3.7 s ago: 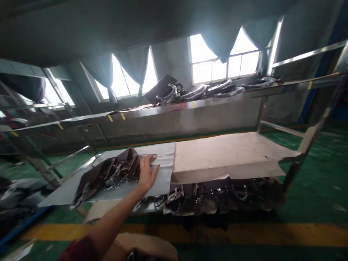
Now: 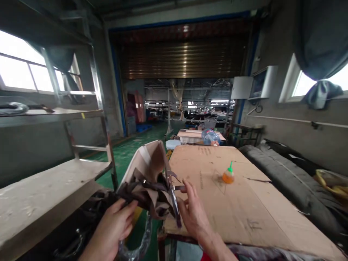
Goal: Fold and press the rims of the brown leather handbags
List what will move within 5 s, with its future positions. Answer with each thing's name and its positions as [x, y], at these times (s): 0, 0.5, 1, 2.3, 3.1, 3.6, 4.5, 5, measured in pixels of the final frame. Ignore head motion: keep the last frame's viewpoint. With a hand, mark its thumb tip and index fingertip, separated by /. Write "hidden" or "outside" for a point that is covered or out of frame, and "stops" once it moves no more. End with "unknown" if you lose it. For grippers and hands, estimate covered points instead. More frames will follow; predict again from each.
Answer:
brown leather handbag: [150, 183] [185, 187] [190, 192] [188, 189] [195, 192] [191, 196] [186, 195] [187, 198]
left hand: [141, 202]/[130, 207] [168, 193]/[169, 192] [166, 200]/[170, 197] [170, 197]/[175, 199] [174, 203]/[180, 203] [168, 194]/[171, 197] [165, 198]/[173, 189] [161, 189]/[167, 178]
right hand: [182, 199]/[182, 182] [209, 196]/[206, 188] [221, 200]/[215, 190] [188, 181]/[190, 182] [196, 182]/[194, 173] [195, 225]/[192, 230] [216, 190]/[213, 191] [206, 176]/[205, 181]

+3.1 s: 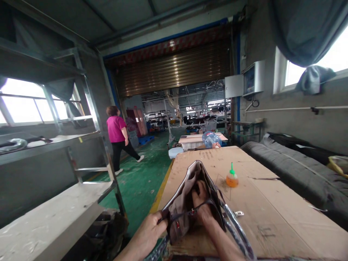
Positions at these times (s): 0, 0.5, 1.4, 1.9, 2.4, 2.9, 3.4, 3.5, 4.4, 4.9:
brown leather handbag: [193, 203] [188, 209] [181, 209] [180, 213] [183, 214] [182, 216] [182, 216] [183, 216] [185, 212] [184, 211]
left hand: [169, 219]/[177, 219] [163, 210]/[168, 213] [160, 216]/[168, 204] [155, 206]/[161, 193] [158, 206]/[163, 198] [158, 206]/[164, 198] [159, 207]/[164, 201] [160, 205]/[164, 204] [163, 199]/[163, 205] [168, 197]/[167, 199]
right hand: [195, 191]/[192, 182] [193, 243]/[190, 250] [210, 200]/[208, 201] [196, 186]/[196, 192] [167, 198]/[168, 196] [165, 195]/[170, 196] [166, 194]/[170, 195] [166, 194]/[170, 196] [182, 184]/[185, 186] [182, 182]/[185, 185]

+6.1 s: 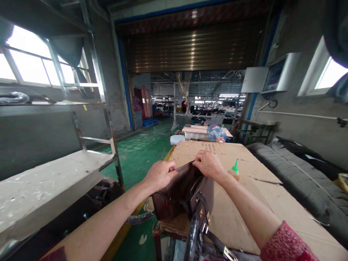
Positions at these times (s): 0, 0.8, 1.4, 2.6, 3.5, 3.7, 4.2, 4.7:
brown leather handbag: [183, 194] [182, 193] [184, 195] [196, 202] [201, 206] [199, 204] [196, 203] [196, 203]
left hand: [176, 174]/[176, 175] [191, 165]/[186, 169] [195, 166]/[193, 163] [194, 160]/[191, 164] [189, 170]/[203, 156] [180, 176]/[194, 154] [178, 170]/[190, 159] [185, 170]/[183, 165]
right hand: [195, 162]/[197, 165] [204, 163]/[206, 166] [205, 161]/[205, 162] [219, 189]/[218, 175] [220, 184]/[218, 177] [220, 180]/[219, 173] [224, 184]/[225, 177] [223, 180]/[223, 173]

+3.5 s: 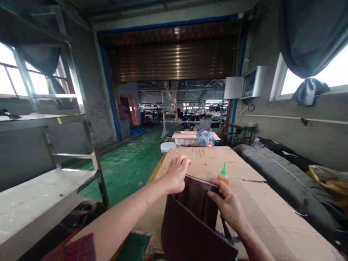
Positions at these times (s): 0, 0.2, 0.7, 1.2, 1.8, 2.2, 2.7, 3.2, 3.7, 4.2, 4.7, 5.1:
brown leather handbag: [193, 219] [191, 218] [187, 217] [187, 217] [187, 217] [188, 217] [189, 215] [189, 216] [187, 214] [186, 214] [183, 211] [181, 212]
left hand: [179, 182]/[191, 165] [170, 188]/[183, 164] [168, 183]/[178, 170] [174, 182]/[172, 177] [177, 187]/[178, 181] [183, 181]/[179, 182] [180, 176]/[176, 178] [179, 175]/[175, 178] [176, 175]/[173, 178] [174, 174]/[171, 177] [171, 174]/[169, 176] [170, 175]/[168, 177]
right hand: [210, 192]/[208, 185] [209, 188]/[208, 181] [214, 191]/[215, 184] [212, 188]/[213, 180] [213, 187]/[213, 180] [208, 185]/[209, 178] [204, 180]/[203, 175] [203, 177]/[202, 177] [197, 177]/[196, 178] [191, 175]/[192, 178] [181, 174]/[183, 177] [179, 174]/[180, 176]

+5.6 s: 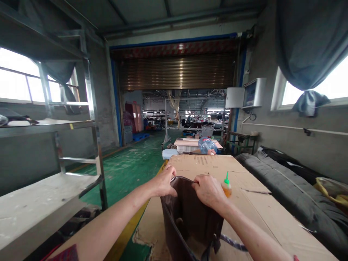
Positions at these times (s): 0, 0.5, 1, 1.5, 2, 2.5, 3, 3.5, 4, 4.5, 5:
brown leather handbag: [191, 219] [190, 223] [192, 222] [191, 221] [189, 211] [191, 217] [187, 218] [189, 217] stops
left hand: [176, 196]/[176, 178] [176, 187]/[174, 181] [175, 179]/[175, 180] [174, 178]/[175, 180] [173, 178]/[174, 179] [176, 185]/[177, 179] [173, 181]/[174, 178] [176, 177]/[176, 176] [178, 176]/[180, 175] stops
right hand: [194, 184]/[196, 189] [192, 184]/[194, 189] [194, 183]/[195, 187] [192, 180]/[193, 183] unknown

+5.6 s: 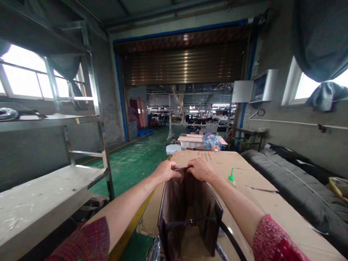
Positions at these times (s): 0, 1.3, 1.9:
brown leather handbag: [189, 214] hidden [208, 203]
left hand: [179, 175]/[179, 173] [153, 166]/[154, 166] [172, 204]/[170, 187]

